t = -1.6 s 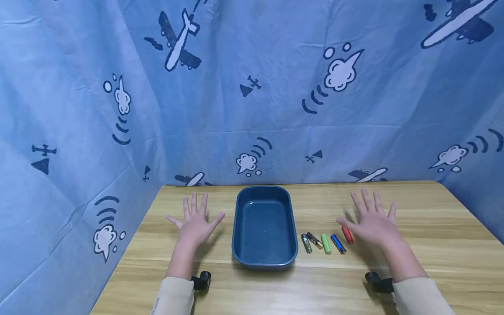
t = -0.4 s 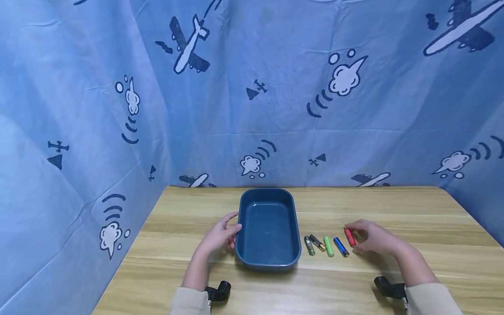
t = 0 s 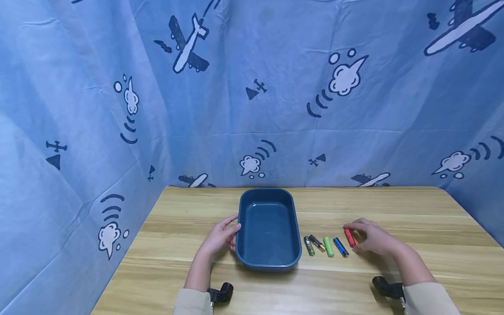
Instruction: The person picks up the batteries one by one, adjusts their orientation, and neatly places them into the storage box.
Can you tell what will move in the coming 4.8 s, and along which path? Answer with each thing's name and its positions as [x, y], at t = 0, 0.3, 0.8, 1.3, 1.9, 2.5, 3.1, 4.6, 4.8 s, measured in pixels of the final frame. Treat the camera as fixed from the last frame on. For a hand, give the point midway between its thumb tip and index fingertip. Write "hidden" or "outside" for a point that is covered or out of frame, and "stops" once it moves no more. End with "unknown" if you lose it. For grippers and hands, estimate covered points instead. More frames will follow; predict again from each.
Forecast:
red battery: [350, 237] [350, 237] [351, 232] [349, 226] [345, 218] [338, 212] [331, 208] [315, 198] [311, 195]
right hand: [356, 239] [356, 240] [357, 233] [356, 227] [351, 219] [344, 214] [337, 209] [322, 197] [318, 195]

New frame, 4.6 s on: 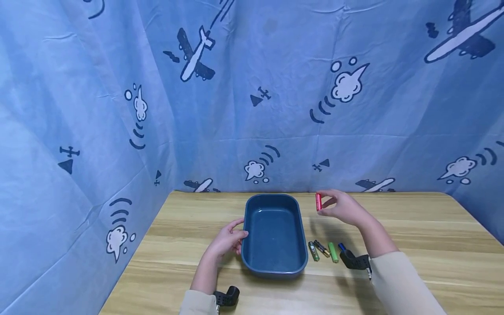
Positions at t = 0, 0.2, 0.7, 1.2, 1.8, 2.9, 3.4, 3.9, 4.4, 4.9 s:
red battery: [318, 202] [315, 200] [304, 194] [293, 194] [281, 194] [267, 199] [263, 202] [259, 207] [257, 216] [255, 217]
right hand: [326, 202] [322, 200] [312, 194] [300, 194] [289, 194] [274, 200] [270, 202] [267, 207] [264, 216] [263, 217]

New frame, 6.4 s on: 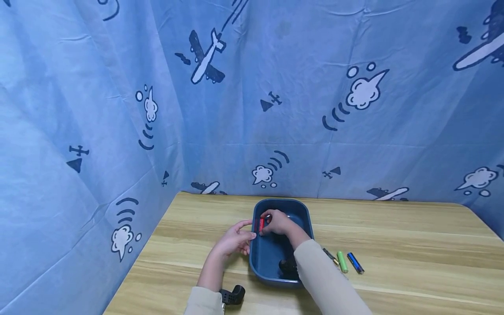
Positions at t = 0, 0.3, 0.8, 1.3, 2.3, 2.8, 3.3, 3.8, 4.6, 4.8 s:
blue and black battery: [355, 262] [355, 262] [355, 262] [355, 262] [355, 262] [355, 262] [355, 262] [355, 264] [348, 240] [344, 235]
right hand: [269, 224] [275, 212] [306, 196] [333, 209] [347, 231] [355, 250] [362, 266] [363, 267] [356, 241] [353, 237]

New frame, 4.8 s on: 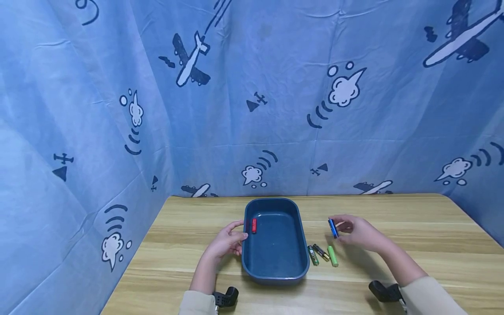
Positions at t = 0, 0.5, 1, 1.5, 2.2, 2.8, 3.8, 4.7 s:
blue and black battery: [333, 228] [329, 217] [319, 212] [306, 205] [291, 202] [285, 200] [273, 201] [265, 206]
right hand: [341, 230] [338, 218] [326, 213] [314, 205] [299, 202] [294, 200] [282, 200] [274, 206]

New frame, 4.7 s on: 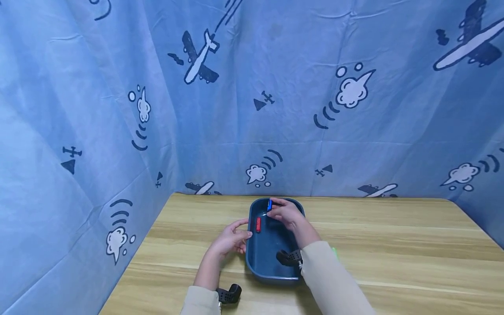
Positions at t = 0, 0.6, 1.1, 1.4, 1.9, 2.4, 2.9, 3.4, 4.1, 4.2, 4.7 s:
blue and black battery: [269, 206] [266, 219] [263, 224] stops
right hand: [278, 206] [274, 218] [272, 224] [271, 224] [271, 225] [271, 224] [285, 208] [326, 213] [338, 239] [339, 245] [340, 257]

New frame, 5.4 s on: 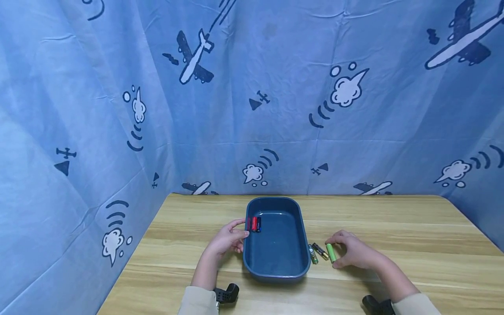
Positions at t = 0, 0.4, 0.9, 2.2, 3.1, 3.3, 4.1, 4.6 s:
light green battery: [331, 253] [331, 246] [324, 230] [316, 211] [306, 205] [304, 204] [293, 203] [287, 202]
right hand: [336, 255] [337, 249] [330, 231] [322, 211] [313, 205] [311, 204] [300, 203] [294, 201]

